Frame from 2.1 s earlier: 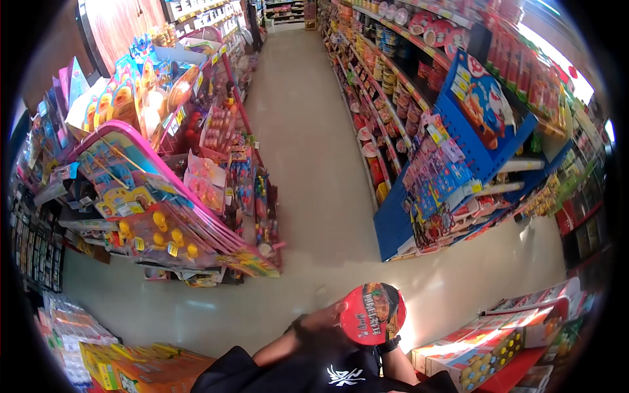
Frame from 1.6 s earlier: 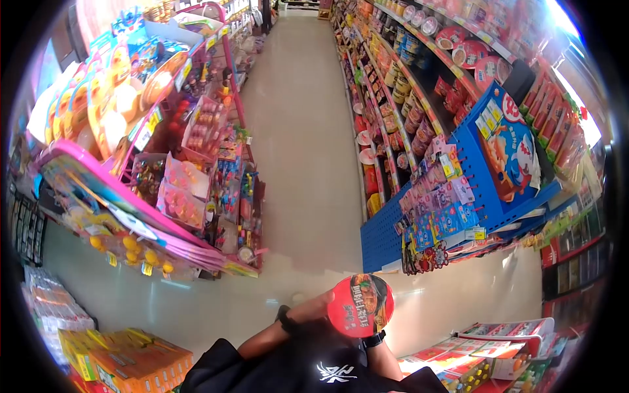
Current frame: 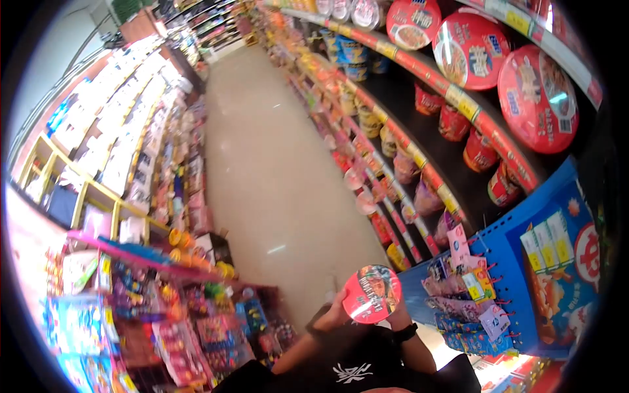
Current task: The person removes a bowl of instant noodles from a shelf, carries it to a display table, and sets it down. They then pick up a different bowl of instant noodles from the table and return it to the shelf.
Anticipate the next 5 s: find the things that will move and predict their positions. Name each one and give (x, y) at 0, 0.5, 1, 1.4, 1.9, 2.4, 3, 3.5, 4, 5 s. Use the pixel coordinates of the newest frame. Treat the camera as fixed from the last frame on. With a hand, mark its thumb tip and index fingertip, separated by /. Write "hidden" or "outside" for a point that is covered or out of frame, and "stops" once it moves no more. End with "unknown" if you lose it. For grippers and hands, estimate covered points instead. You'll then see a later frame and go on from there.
red instant noodle bowl: (371, 295) (319, 225) (320, 177) (335, 133) (364, 94) (383, 77) (390, 80) (402, 82) (402, 82) hidden
left hand: (345, 291)/(362, 285) (287, 205)/(315, 203) (297, 163)/(323, 169) (314, 122)/(334, 133) (344, 90)/(356, 96) (374, 68)/(383, 74) (381, 71)/(389, 79) (380, 71)/(389, 76) (391, 91)/(397, 91) (323, 322)/(329, 325)
right hand: (393, 280)/(376, 278) (354, 222)/(337, 217) (341, 187)/(335, 177) (357, 140)/(349, 137) (365, 113)/(387, 111) (358, 83)/(389, 83) (373, 76)/(398, 84) (365, 110)/(380, 113) (362, 213)/(369, 223) (312, 345)/(316, 346)

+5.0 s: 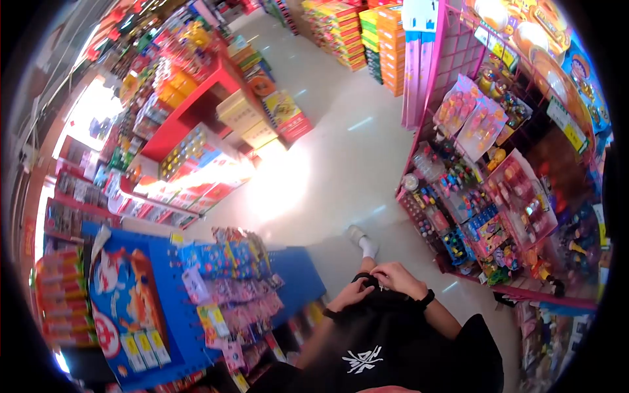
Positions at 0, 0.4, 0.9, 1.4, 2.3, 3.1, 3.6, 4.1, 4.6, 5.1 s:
left hand: (372, 289)/(368, 281) (354, 239)/(358, 239) (328, 206)/(333, 206) (303, 144)/(308, 141) (306, 86)/(308, 89) (284, 57)/(288, 55) (289, 45)/(291, 46) (302, 25)/(302, 26) (300, 27)/(301, 26) (285, 27)/(287, 26)
right hand: (377, 275)/(374, 272) (352, 218)/(351, 217) (335, 180)/(334, 181) (307, 138)/(310, 140) (310, 88)/(312, 92) (291, 55)/(290, 57) (296, 48)/(297, 50) (313, 35)/(314, 37) (308, 27)/(308, 29) (297, 23)/(296, 25)

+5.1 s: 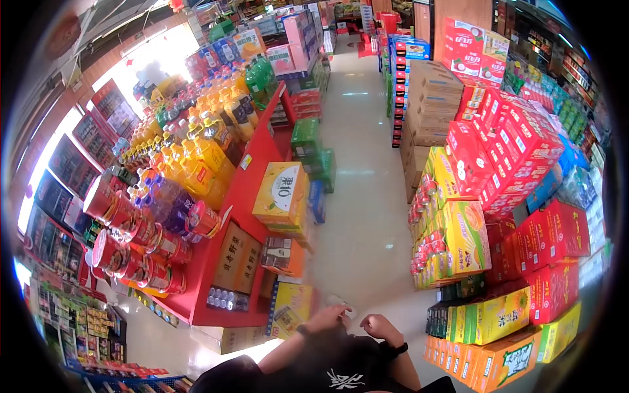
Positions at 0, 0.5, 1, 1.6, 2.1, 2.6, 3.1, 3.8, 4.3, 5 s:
red instant noodle bowl: (202, 220) (202, 220) (202, 220) (199, 217) (237, 226) (251, 239) (291, 293) (359, 360) outside outside
left hand: (340, 319)/(348, 309) (278, 255)/(277, 246) (198, 234)/(211, 239) (199, 223)/(205, 232) (236, 231)/(230, 240) (255, 240)/(246, 256) (296, 300)/(281, 315) (383, 378)/(363, 374) outside outside
right hand: (367, 325)/(362, 325) (332, 275)/(331, 275) (294, 262)/(293, 259) (273, 232)/(270, 231) (251, 213)/(243, 222) (240, 225)/(245, 244) (271, 281)/(279, 294) (330, 358)/(344, 362) outside outside

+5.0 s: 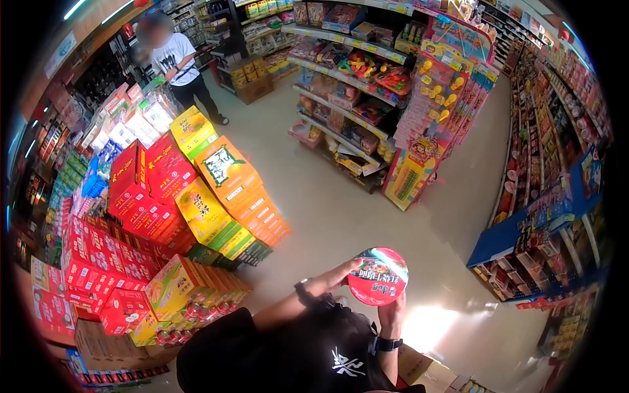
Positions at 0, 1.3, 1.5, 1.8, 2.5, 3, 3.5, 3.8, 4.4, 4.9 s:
red instant noodle bowl: (377, 277) (440, 177) (447, 175) (456, 170) (503, 171) (522, 178) (524, 158) (525, 142) (521, 136) (522, 130)
left hand: (361, 257)/(375, 261) (425, 161)/(432, 173) (433, 157)/(440, 169) (444, 154)/(448, 166) (496, 157)/(497, 168) (518, 165)/(518, 175) (519, 146)/(520, 156) (519, 132)/(521, 140) (514, 126)/(516, 135) (516, 122)/(518, 130)
right hand: (400, 291)/(398, 273) (457, 189)/(445, 184) (462, 190)/(452, 184) (471, 182)/(459, 178) (512, 183)/(501, 179) (528, 189)/(518, 185) (530, 167)/(521, 165) (531, 149)/(523, 148) (527, 143)/(520, 142) (528, 137)/(521, 136)

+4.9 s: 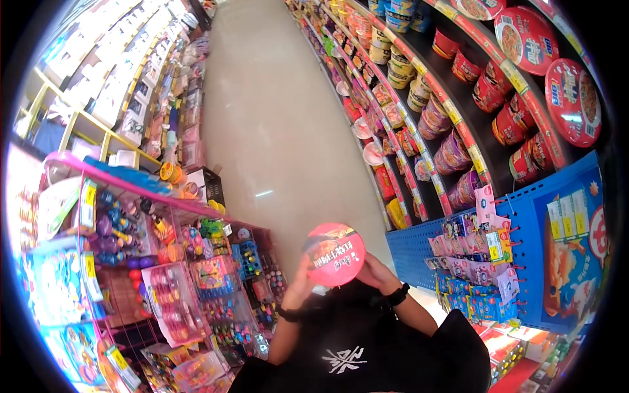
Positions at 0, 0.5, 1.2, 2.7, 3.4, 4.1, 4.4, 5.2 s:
red instant noodle bowl: (333, 254) (344, 177) (402, 114) hidden (460, 46) hidden hidden hidden
left hand: (303, 253)/(322, 246) (318, 168)/(332, 170) (388, 91)/(399, 104) (461, 46)/(465, 52) (462, 52)/(460, 43) (402, 288)/(409, 292) (373, 311)/(376, 316) (406, 387)/(405, 388)
right hand: (360, 248)/(340, 246) (373, 175)/(356, 171) (424, 126)/(422, 120) (460, 49)/(472, 57) (439, 100)/(451, 101) (379, 290)/(379, 289) (349, 307)/(353, 306) (396, 384)/(401, 382)

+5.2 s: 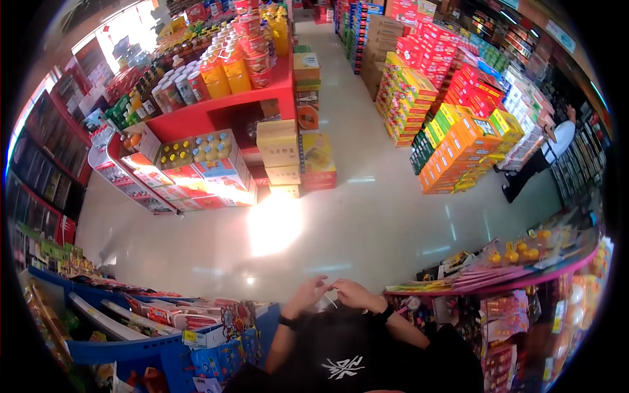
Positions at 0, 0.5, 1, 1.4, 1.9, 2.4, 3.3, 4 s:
red instant noodle bowl: (247, 27) (247, 27) (247, 27) (247, 27) (247, 27) (247, 27) (241, 24) (287, 66)
left hand: (327, 285)/(326, 277) (328, 257)/(325, 251) (347, 195)/(344, 191) (367, 164)/(361, 159) (325, 123)/(324, 121) (248, 44)/(244, 42) (230, 34)/(227, 33) (268, 68)/(278, 70)
right hand: (338, 293)/(331, 289) (332, 263)/(330, 255) (351, 191)/(347, 184) (369, 155)/(365, 153) (345, 118)/(343, 116) (286, 40)/(285, 33) (256, 28)/(263, 13) (304, 73)/(304, 52)

